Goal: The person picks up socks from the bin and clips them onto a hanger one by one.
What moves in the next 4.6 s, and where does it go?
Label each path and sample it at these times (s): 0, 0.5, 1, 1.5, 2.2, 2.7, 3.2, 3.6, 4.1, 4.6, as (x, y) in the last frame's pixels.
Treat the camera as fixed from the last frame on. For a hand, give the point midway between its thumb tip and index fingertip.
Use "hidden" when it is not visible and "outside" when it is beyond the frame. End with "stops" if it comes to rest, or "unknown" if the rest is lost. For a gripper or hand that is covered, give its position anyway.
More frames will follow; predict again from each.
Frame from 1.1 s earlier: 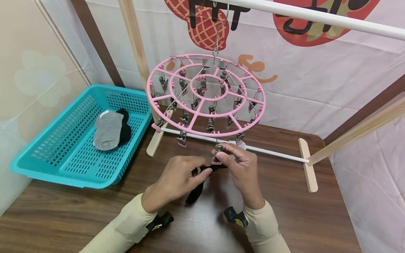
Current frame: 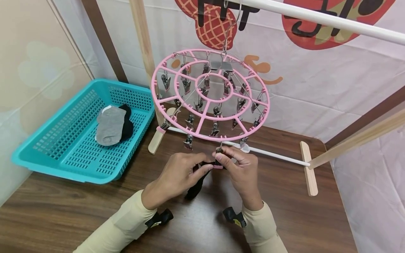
black sock: (198, 182) (197, 181) (206, 172) (218, 170) (225, 172) (225, 176) (228, 173) (228, 170) (236, 160) (237, 163)
left hand: (204, 166) (204, 164) (200, 164) (197, 169) (179, 166) (161, 158) (148, 143) (141, 136) (132, 128) (123, 121)
right hand: (208, 153) (211, 151) (223, 144) (233, 139) (236, 138) (236, 139) (238, 137) (239, 137) (245, 134) (239, 140)

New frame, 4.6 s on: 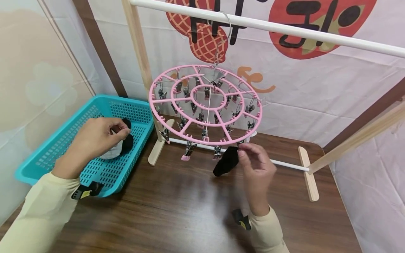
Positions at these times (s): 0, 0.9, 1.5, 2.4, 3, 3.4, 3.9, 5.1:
gray ankle sock: (112, 149) (112, 149) (112, 149) (112, 149) (112, 149) (112, 149) (112, 149) (115, 138)
left hand: (122, 133) (117, 132) (116, 129) (107, 128) (105, 131) (104, 131) (101, 132) (101, 127)
right hand: (233, 147) (210, 152) (214, 151) (217, 150) stops

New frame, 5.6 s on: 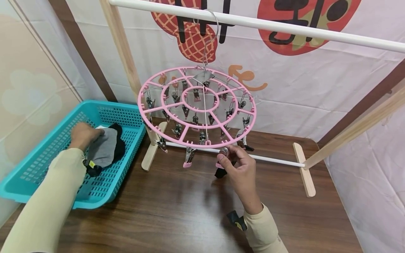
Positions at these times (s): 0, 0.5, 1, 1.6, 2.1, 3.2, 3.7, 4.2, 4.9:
gray ankle sock: (103, 147) (103, 146) (103, 145) (105, 145) (106, 144) (110, 131) (110, 133) (117, 140) (125, 153)

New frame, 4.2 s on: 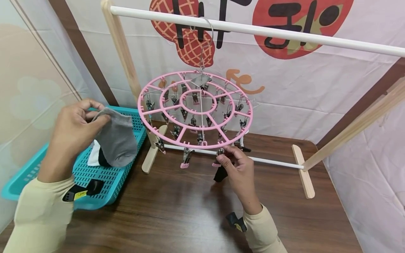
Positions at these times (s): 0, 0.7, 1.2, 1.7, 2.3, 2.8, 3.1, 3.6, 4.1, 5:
gray ankle sock: (117, 139) (125, 152) (146, 166) (148, 173) (155, 184) (162, 192) (169, 190) (180, 193) (185, 193) (194, 190)
left hand: (101, 115) (114, 131) (132, 152) (141, 159) (154, 167) (162, 174) (169, 175) (180, 178) (186, 179) (190, 178)
right hand: (211, 152) (212, 152) (210, 154) (209, 154) (207, 156) (205, 157) (205, 158) (205, 160) (205, 161) (205, 156)

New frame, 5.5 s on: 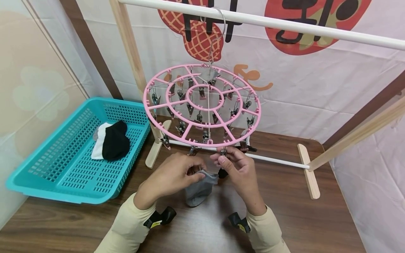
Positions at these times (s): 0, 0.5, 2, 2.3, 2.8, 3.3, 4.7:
gray ankle sock: (200, 189) (200, 189) (206, 184) (207, 182) (211, 181) (209, 178) (224, 172)
left hand: (197, 175) (199, 175) (200, 170) (200, 165) (203, 162) (203, 160) (195, 181)
right hand: (210, 154) (208, 156) (212, 151) (209, 150) (211, 150) (210, 148) (225, 143)

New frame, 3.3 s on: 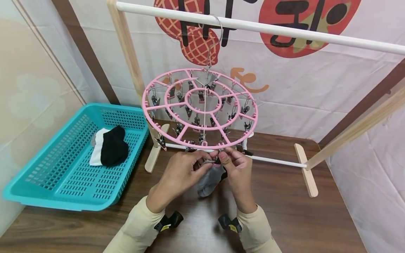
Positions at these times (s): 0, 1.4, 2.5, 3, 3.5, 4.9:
gray ankle sock: (210, 179) (225, 173) (230, 167) (231, 167) (231, 164) (231, 164)
left hand: (203, 162) (197, 183) (114, 137) (110, 134) (108, 136) (103, 138)
right hand: (210, 150) (224, 144) (230, 142) (230, 142) (231, 141) (205, 155)

